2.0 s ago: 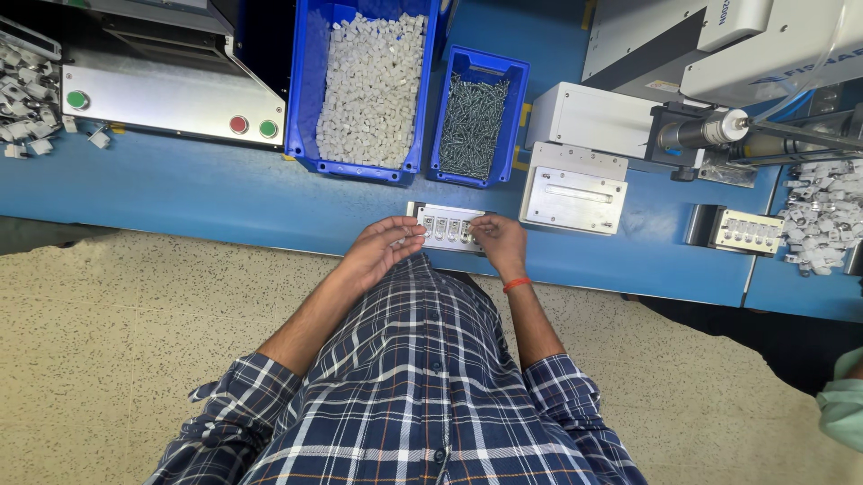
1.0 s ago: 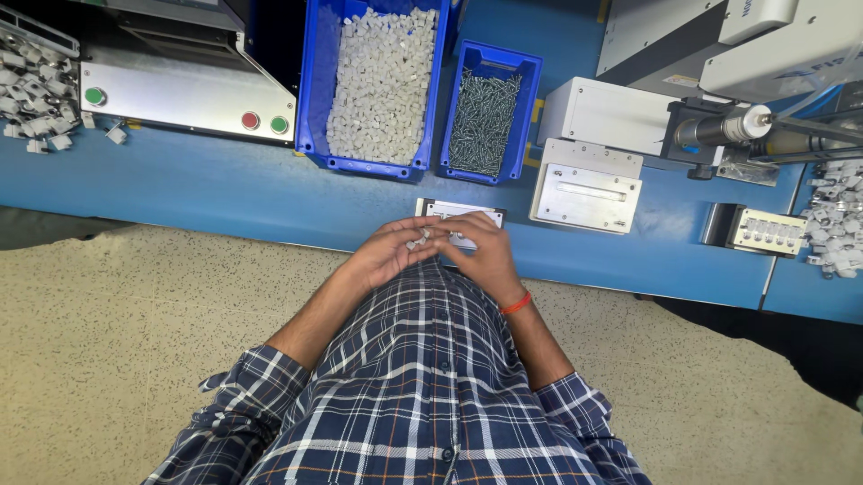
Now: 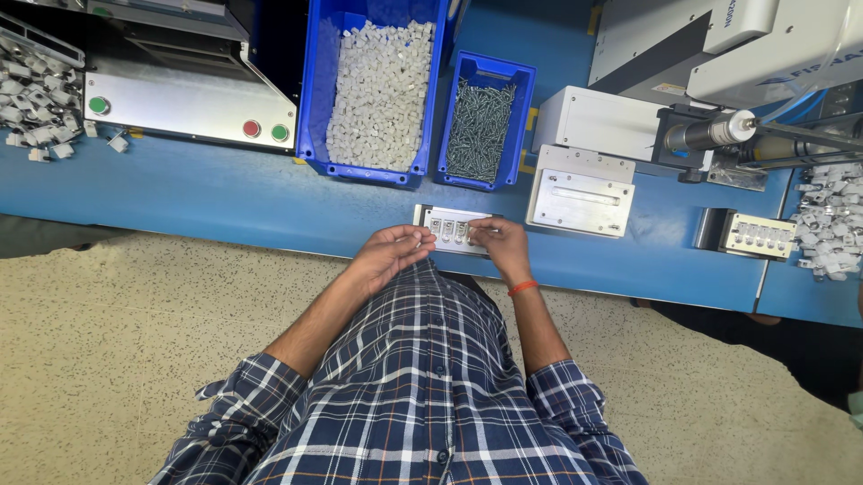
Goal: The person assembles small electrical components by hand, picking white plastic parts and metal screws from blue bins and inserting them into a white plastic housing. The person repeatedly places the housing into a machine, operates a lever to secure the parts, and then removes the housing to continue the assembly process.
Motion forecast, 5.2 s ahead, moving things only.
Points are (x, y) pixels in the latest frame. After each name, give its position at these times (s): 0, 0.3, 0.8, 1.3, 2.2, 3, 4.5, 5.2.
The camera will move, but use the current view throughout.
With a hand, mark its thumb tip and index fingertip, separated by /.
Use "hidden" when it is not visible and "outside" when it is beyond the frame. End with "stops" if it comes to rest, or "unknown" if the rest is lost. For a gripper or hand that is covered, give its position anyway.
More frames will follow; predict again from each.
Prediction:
handful of small white plastic parts: (411, 244) (409, 247) (412, 244) (421, 241) (398, 248) (419, 233) (370, 170) hidden
left hand: (418, 235)/(428, 234) (416, 236)/(424, 233) (413, 237)/(426, 228) (422, 237)/(433, 221) (398, 233)/(409, 233) (415, 241)/(425, 220) (361, 156)/(377, 151) (418, 219)/(414, 205)
right hand: (472, 232)/(471, 225) (466, 229)/(467, 222) (464, 224)/(466, 217) (426, 242)/(426, 227) (457, 224)/(460, 219) (437, 232)/(434, 215) (443, 223)/(445, 218) (449, 234)/(451, 220)

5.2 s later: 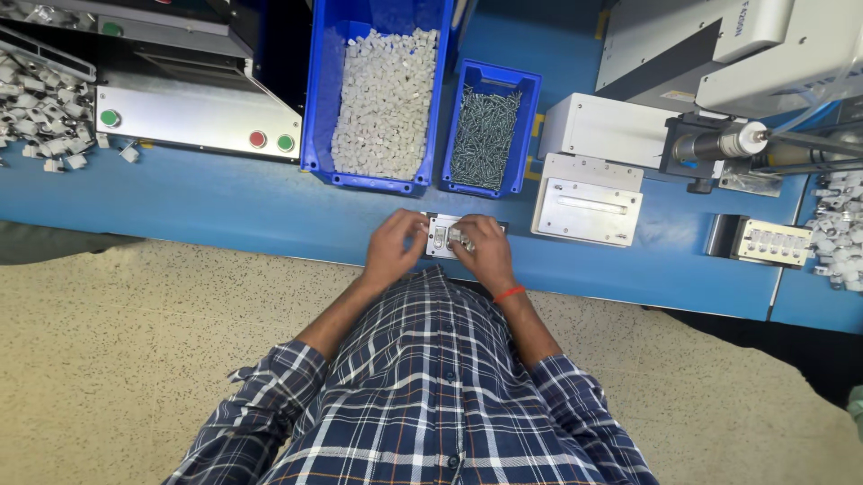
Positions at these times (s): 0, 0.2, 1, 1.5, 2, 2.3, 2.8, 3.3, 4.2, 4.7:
white slotted jig tray: (462, 238) (462, 238) (462, 238) (462, 238) (462, 238) (462, 238) (462, 238) (445, 217) (562, 240) (746, 283)
bunch of white plastic housings: (457, 236) (475, 240) (487, 244) (487, 242) (437, 241) (392, 231) (146, 175) (46, 138) hidden hidden
left hand: (423, 230)/(420, 216) (436, 251)/(438, 224) (464, 237)/(465, 228) (481, 244)/(478, 231) (427, 222)/(450, 213) (383, 207)/(398, 201) (116, 174)/(113, 149) (83, 142)/(100, 143) (423, 254)/(398, 193) (419, 240)/(378, 171)
right hand: (454, 245)/(457, 231) (472, 243)/(476, 228) (510, 242)/(500, 238) (497, 247)/(504, 234) (436, 256)/(427, 238) (394, 254)/(376, 233) (423, 221)/(420, 200) (429, 231)/(439, 189) (548, 258)/(550, 214) (718, 290)/(724, 265)

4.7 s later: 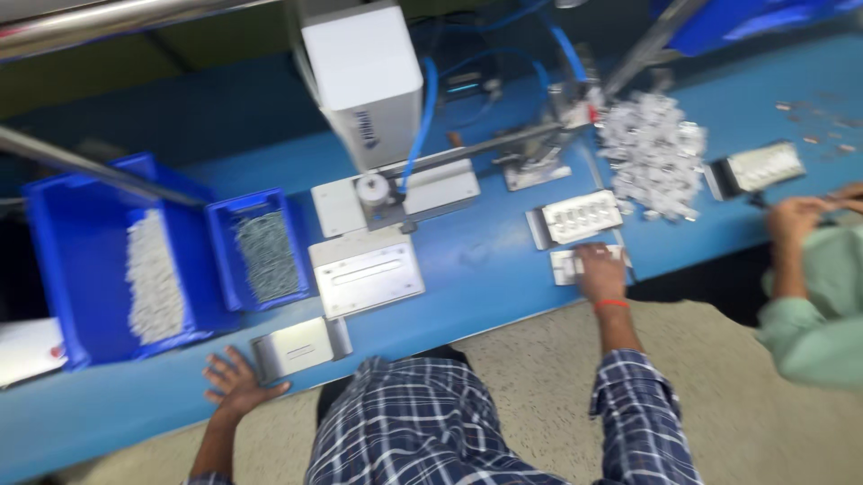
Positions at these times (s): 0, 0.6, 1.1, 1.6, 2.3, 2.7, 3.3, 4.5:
white slotted jig tray: (585, 264) (566, 255) stops
white slotted jig tray: (583, 217) (564, 218) (385, 311) (287, 312) (324, 296) (347, 281) stops
left hand: (293, 383)/(221, 344) (275, 391)/(196, 357) (267, 407)/(185, 373) (265, 404)/(186, 369) (263, 399)/(183, 365) (255, 392)/(170, 359) (258, 388)/(173, 354) (256, 383)/(171, 345)
right hand: (582, 272)/(573, 247) (560, 229)/(549, 195) (464, 292)/(438, 242) (343, 316)/(313, 272) (347, 328)/(316, 266) (410, 196)/(409, 191) (380, 104)/(372, 77) (430, 278)/(439, 263)

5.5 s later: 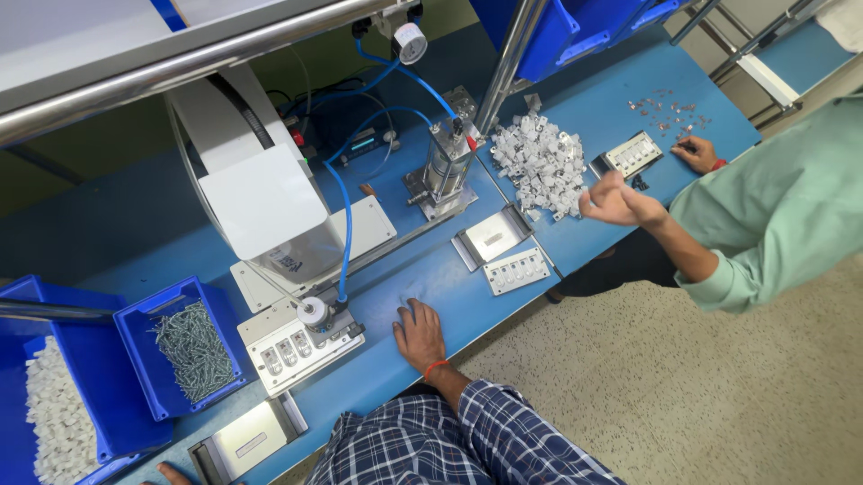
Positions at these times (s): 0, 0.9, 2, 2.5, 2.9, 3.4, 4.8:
right hand: (395, 325)/(401, 309) (397, 323)/(403, 306) (393, 333)/(396, 317) (394, 335)/(399, 317) (394, 336)/(398, 318) (394, 336)/(399, 319) (401, 341)/(408, 319)

